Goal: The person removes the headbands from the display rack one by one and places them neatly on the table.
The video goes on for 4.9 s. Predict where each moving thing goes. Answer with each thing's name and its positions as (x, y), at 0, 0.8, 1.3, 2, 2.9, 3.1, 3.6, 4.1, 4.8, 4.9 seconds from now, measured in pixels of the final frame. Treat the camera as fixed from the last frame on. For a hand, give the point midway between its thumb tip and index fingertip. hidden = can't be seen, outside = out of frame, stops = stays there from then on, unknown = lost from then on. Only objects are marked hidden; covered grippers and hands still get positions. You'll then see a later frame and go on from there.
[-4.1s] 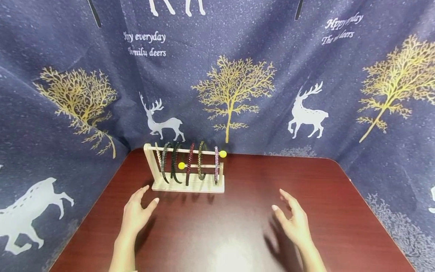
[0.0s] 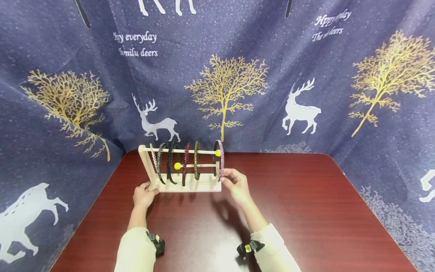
purple glitter headband: (220, 159) (222, 151) (225, 145) (243, 150) (245, 160) (245, 160) (242, 160) (238, 162) (239, 166) (239, 166)
right hand: (220, 176) (221, 169) (225, 165) (240, 165) (245, 172) (245, 172) (242, 172) (239, 173) (237, 176) (236, 177)

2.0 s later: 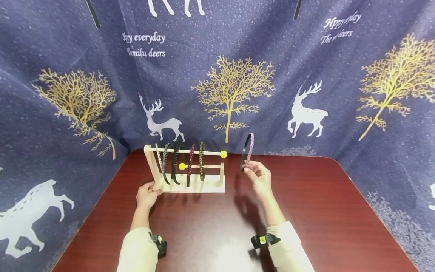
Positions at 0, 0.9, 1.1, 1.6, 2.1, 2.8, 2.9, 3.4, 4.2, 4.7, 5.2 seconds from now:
purple glitter headband: (248, 152) (251, 161) (251, 162) (247, 162) (243, 164) (243, 167) stops
right hand: (245, 167) (250, 174) (250, 174) (246, 174) (243, 175) (241, 178) (240, 178) (238, 180) (237, 175) (226, 176) (212, 179)

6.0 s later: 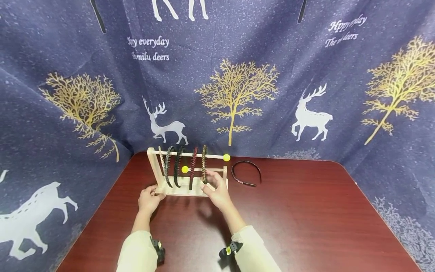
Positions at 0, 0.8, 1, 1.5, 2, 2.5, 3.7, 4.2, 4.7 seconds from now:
gold glitter headband: (205, 164) (208, 158) (210, 159) (220, 160) (227, 163) (242, 161) (277, 168) (287, 169) (289, 170)
right hand: (202, 180) (206, 174) (207, 174) (216, 177) (224, 180) (238, 177) (274, 180) (281, 177) (278, 176)

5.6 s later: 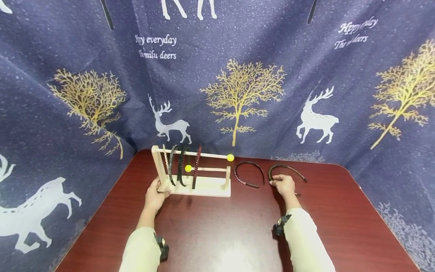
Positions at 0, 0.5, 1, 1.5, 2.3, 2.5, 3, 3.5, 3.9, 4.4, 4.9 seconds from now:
red glitter headband: (196, 166) (196, 166) (196, 166) (196, 166) (196, 166) (196, 166) (196, 166) (196, 166) (197, 167) (203, 162) (214, 158)
right hand: (272, 180) (272, 178) (267, 170) (252, 168) (225, 181) (219, 182) (206, 184) (200, 180) (194, 180) (199, 176) (211, 173)

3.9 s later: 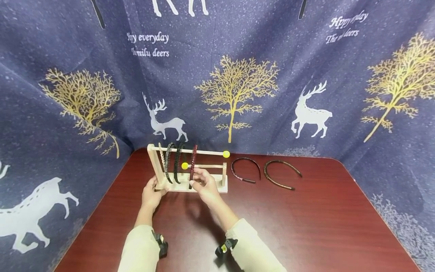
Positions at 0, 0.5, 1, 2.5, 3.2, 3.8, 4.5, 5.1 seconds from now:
red glitter headband: (193, 164) (199, 160) (210, 155) (270, 158) (294, 165) (312, 174) (328, 175) (322, 175)
right hand: (190, 177) (195, 173) (207, 170) (266, 171) (291, 177) (310, 183) (324, 184) (320, 183)

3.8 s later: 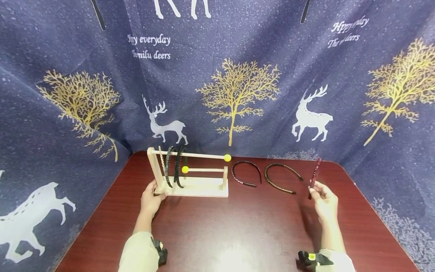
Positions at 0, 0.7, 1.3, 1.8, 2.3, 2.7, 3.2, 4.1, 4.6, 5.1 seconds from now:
red glitter headband: (315, 178) (330, 178) (324, 179) (325, 185) stops
right hand: (311, 186) (326, 188) (322, 186) (317, 190) (317, 193) (316, 193) (319, 189) (291, 183) (262, 183) (240, 182)

